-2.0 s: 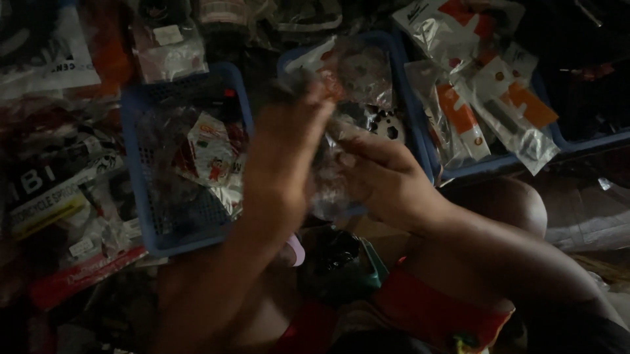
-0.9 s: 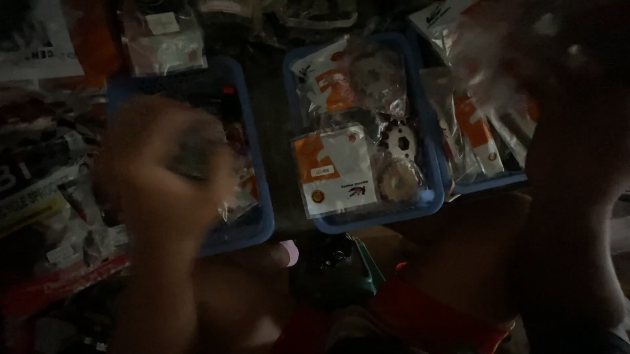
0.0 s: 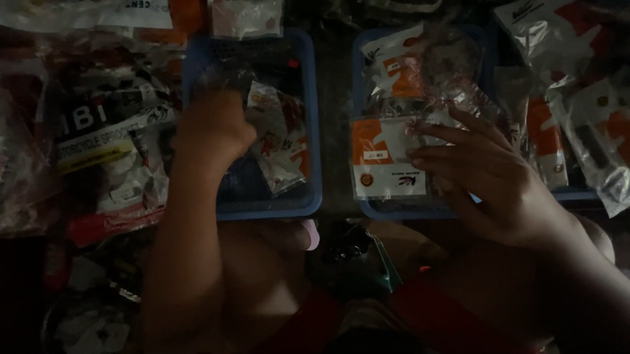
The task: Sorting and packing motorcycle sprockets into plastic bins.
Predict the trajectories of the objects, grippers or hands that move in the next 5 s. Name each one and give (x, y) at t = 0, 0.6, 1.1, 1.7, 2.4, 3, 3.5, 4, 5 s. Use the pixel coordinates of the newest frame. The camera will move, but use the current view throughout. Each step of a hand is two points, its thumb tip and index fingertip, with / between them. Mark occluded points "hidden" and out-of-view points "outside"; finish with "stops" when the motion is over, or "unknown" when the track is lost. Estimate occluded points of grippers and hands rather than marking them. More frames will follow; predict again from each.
dark wiping cloth: (224, 81) (303, 106) (416, 142) (408, 139) (423, 149) (393, 155) (415, 135) (229, 91) (228, 97)
sprocket in clear plastic bag: (461, 113) (482, 115) (482, 115) (482, 115) (482, 115) (482, 115) (482, 115) (482, 115) hidden
red and white sprocket packet: (276, 133) (414, 157) (472, 153) (479, 159) (485, 166) (419, 187) (478, 140) (426, 179) (424, 107)
sprocket in clear plastic bag: (281, 112) (281, 112) (281, 112) (281, 112) (281, 112) (281, 112) (281, 112) (259, 98) (235, 83)
left hand: (241, 128)/(236, 122) (442, 228)/(451, 211) (479, 239)/(498, 213) (479, 222)/(478, 138) (465, 249)/(487, 179) (393, 176)/(415, 126) (417, 197)/(443, 169) (250, 89)/(220, 105) (223, 125)/(223, 115)
right hand: (439, 182)/(421, 164) (493, 137)/(431, 136) (525, 164)/(458, 172) (485, 180)/(443, 151) (466, 191)/(467, 157) (430, 215)/(403, 187) (481, 181)/(476, 172) (457, 161)/(453, 142) (453, 96)/(463, 66)

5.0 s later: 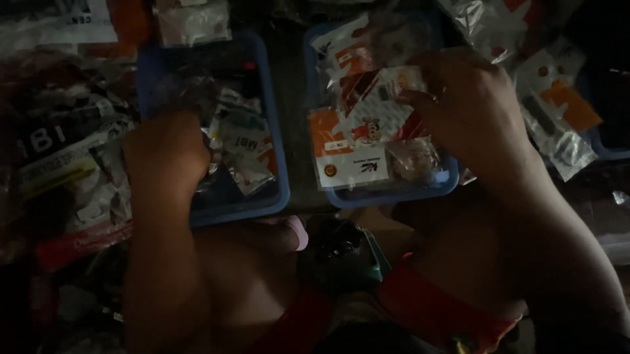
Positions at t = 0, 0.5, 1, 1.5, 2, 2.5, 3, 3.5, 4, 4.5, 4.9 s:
dark wiping cloth: (176, 121) (171, 128) (279, 142) (291, 141) (351, 139) (336, 125) (339, 147) (347, 149) (308, 150) (332, 132) (347, 121)
red and white sprocket packet: (382, 106) (397, 104) (404, 111) stops
sprocket in clear plastic bag: (189, 103) (243, 137) (354, 153) (374, 146) (393, 111) (409, 117) (393, 111) (412, 130) (364, 168) (366, 159) (425, 114)
left hand: (188, 144)/(187, 134) (218, 113)/(198, 106) (324, 137)/(308, 120) (332, 135)/(313, 120) (350, 169)/(379, 127) (412, 199)/(393, 117) (418, 210)/(401, 126) (424, 241)/(423, 161) (327, 157)/(332, 129) (345, 143)/(359, 101) (371, 195)/(398, 147)
right hand: (407, 93)/(412, 62) (388, 139)/(387, 110) (383, 138)/(353, 132) (409, 132)/(370, 126) (433, 107)/(400, 86) (446, 123)/(407, 85) (449, 117)/(399, 88) (506, 102)/(406, 104) (404, 189)/(388, 137) (367, 207)/(357, 187) (466, 164)/(423, 130)

